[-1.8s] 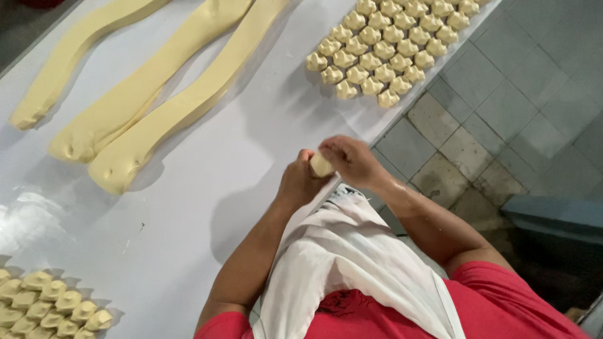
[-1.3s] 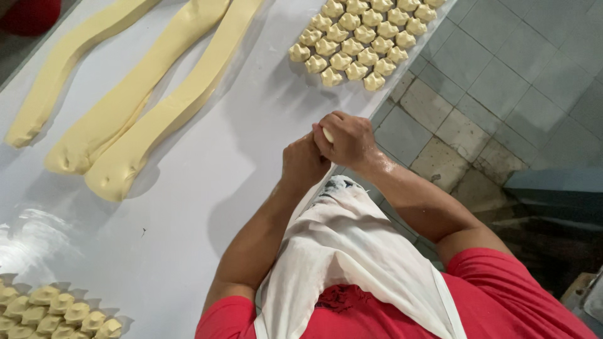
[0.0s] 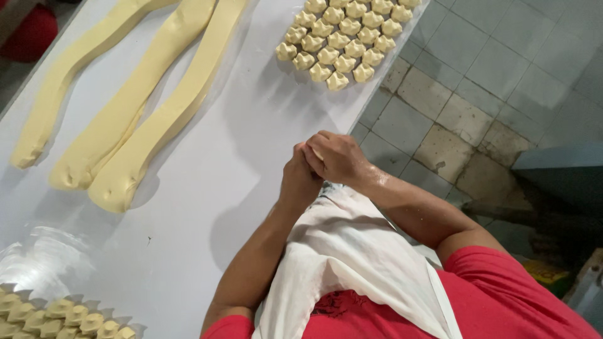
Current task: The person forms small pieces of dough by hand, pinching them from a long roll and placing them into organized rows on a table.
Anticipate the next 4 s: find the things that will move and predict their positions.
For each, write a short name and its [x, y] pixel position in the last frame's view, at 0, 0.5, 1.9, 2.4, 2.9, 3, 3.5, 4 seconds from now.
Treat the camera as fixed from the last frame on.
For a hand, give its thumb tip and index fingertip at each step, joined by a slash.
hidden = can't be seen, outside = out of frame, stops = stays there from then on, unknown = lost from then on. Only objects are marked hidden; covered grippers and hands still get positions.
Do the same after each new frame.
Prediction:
long dough roll: [184, 100] [184, 100] hidden [189, 91] [128, 269] [167, 283] outside outside
short dough stub: [314, 173] [331, 182] hidden hidden hidden hidden hidden hidden
small dough piece: [318, 154] [345, 107] hidden hidden hidden hidden hidden hidden
left hand: [323, 164]/[311, 149] [344, 180]/[340, 176] [175, 202]/[147, 200] [171, 138]/[138, 128] [95, 307]/[86, 296] outside [241, 308]/[211, 304] [236, 271]/[221, 267]
right hand: [304, 150]/[311, 149] [334, 110]/[346, 91] unknown

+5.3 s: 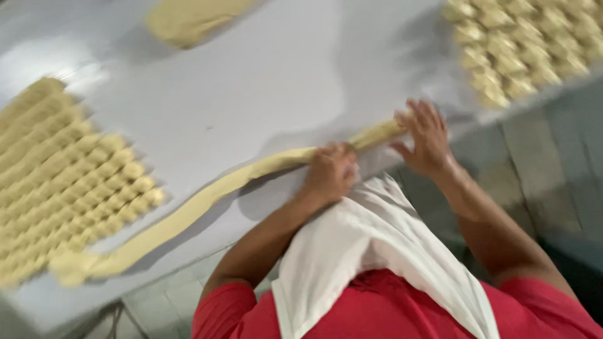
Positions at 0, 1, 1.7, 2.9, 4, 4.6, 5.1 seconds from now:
long dough roll: [226, 184] [264, 183] [249, 185] [244, 193] [239, 195] [258, 189] [245, 195]
small dough piece: hidden hidden [449, 100] [502, 4] stops
left hand: [356, 167]/[353, 150] [452, 150]/[446, 125] [433, 133]/[431, 124] [427, 139]/[417, 118] [415, 155]/[408, 124] [419, 138]/[410, 110] [422, 164]/[420, 158]
right hand: [389, 146]/[393, 116] [441, 134]/[456, 124] [440, 84]/[448, 94] [414, 122]/[428, 106] [422, 86]/[437, 64] [406, 113]/[414, 113] [412, 75]/[436, 57]

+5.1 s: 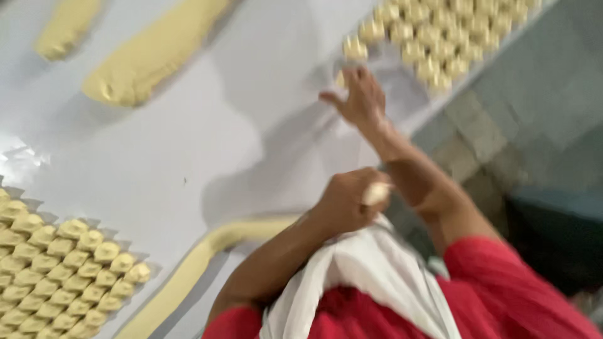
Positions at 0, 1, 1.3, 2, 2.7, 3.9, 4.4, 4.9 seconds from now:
long dough roll: [193, 264] [190, 265] [193, 257] [212, 253] [184, 274] [182, 277] [173, 291] [162, 302]
small dough piece: [341, 79] [350, 54] stops
small dough piece: hidden [331, 143] [337, 84] [335, 69] stops
small dough piece: hidden hidden hidden hidden hidden [306, 109] [301, 96] [301, 96]
left hand: [359, 179]/[356, 174] [330, 145]/[322, 133] [359, 170]/[354, 159] [336, 174]/[319, 151] [350, 189]/[347, 182] [333, 176]/[328, 168] [324, 168]/[284, 133] [298, 168]/[287, 160]
right hand: [329, 94]/[345, 74] [317, 132]/[325, 134] [322, 92]/[337, 81] [323, 156]/[321, 145] [310, 103]/[322, 81] [295, 111]/[309, 97] [308, 155]/[299, 140] [279, 166]/[285, 161]

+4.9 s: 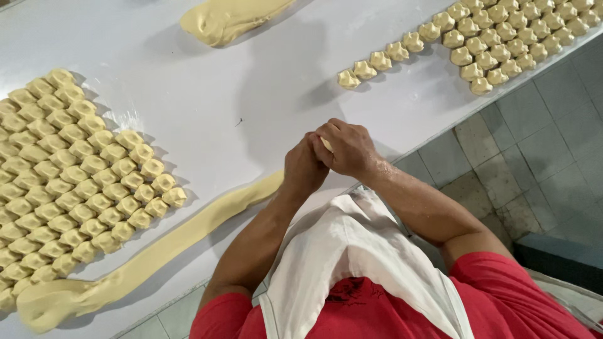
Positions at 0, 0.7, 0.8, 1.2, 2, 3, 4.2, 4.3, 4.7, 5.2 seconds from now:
long dough roll: [179, 240] [177, 239] [184, 237] [170, 239] [171, 249] [175, 237] [184, 250] [173, 255] [170, 250] [163, 233]
small dough piece: [326, 144] [322, 87] [335, 83] stops
small dough piece: hidden hidden hidden [306, 154] [308, 101] [316, 92] stops
small dough piece: hidden hidden hidden hidden hidden [292, 127] [301, 101] stops
small dough piece: hidden hidden hidden hidden hidden hidden hidden [297, 180] [288, 136] [278, 102]
left hand: [327, 147]/[319, 138] [330, 155]/[312, 134] [328, 155]/[297, 118] [311, 163]/[297, 150] [322, 168]/[306, 147] [301, 166]/[298, 156] [305, 186]/[292, 165] [300, 179]/[291, 162] [303, 188]/[298, 182] [220, 212]/[195, 192]
right hand: [314, 137]/[319, 135] [317, 109]/[317, 94] [312, 135]/[311, 124] [296, 153]/[299, 144] [300, 117]/[302, 99] [277, 131]/[286, 126] [290, 170]/[295, 162] [285, 167]/[290, 163] [278, 137]/[292, 130] [276, 123]/[278, 108]

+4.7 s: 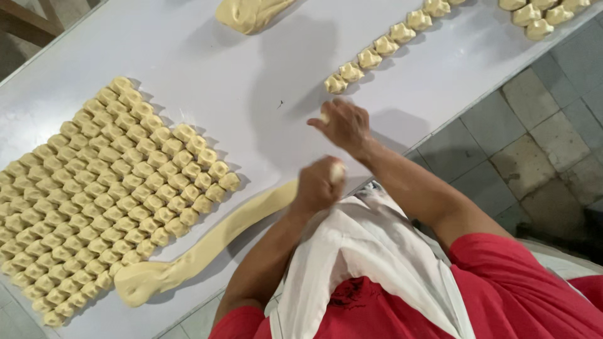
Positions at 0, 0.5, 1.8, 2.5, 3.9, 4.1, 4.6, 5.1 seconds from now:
long dough roll: [226, 232] [219, 219] [334, 159] [332, 137] [332, 125] [330, 119] [340, 126] [340, 124]
small dough piece: [323, 118] [314, 85] [299, 73] stops
left hand: [342, 168]/[336, 162] [265, 197]/[242, 180] [322, 173]/[311, 148] [348, 142]/[338, 127] [324, 127]/[308, 118] [420, 79]/[400, 53] [460, 68]/[449, 46] [447, 59]/[445, 51]
right hand: [313, 121]/[326, 113] [311, 108]/[312, 93] [393, 137]/[380, 108] [373, 111]/[363, 89] [412, 80]/[409, 59] [432, 53]/[429, 34] [455, 48]/[461, 37] [448, 21]/[456, 26]

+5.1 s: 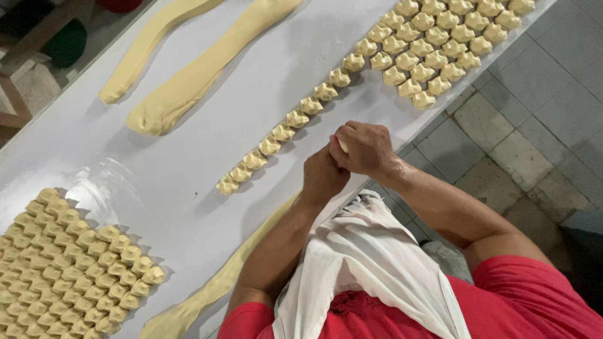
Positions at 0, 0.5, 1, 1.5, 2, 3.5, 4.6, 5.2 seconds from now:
long dough roll: [243, 254] [236, 266] [251, 242] [238, 262] [236, 266] [235, 257] [236, 256] [230, 269]
small dough piece: [343, 146] [364, 83] [372, 70] stops
small dough piece: hidden hidden hidden [325, 160] [374, 88] [386, 78] stops
small dough piece: hidden hidden hidden hidden hidden [379, 109] [396, 90] [396, 90]
small dough piece: hidden hidden hidden hidden hidden hidden [308, 163] [403, 106]
left hand: [348, 160]/[344, 154] [339, 180]/[334, 172] [348, 177]/[332, 158] [339, 163]/[331, 157] [346, 171]/[343, 169] [339, 171]/[336, 171] [319, 171]/[311, 162] [323, 181]/[320, 182]
right hand: [333, 136]/[343, 137] [363, 92]/[364, 79] [339, 154]/[337, 147] [319, 153]/[327, 152] [365, 102]/[372, 87] [367, 121]/[381, 107] [300, 159]/[306, 158] [401, 115]/[405, 101]

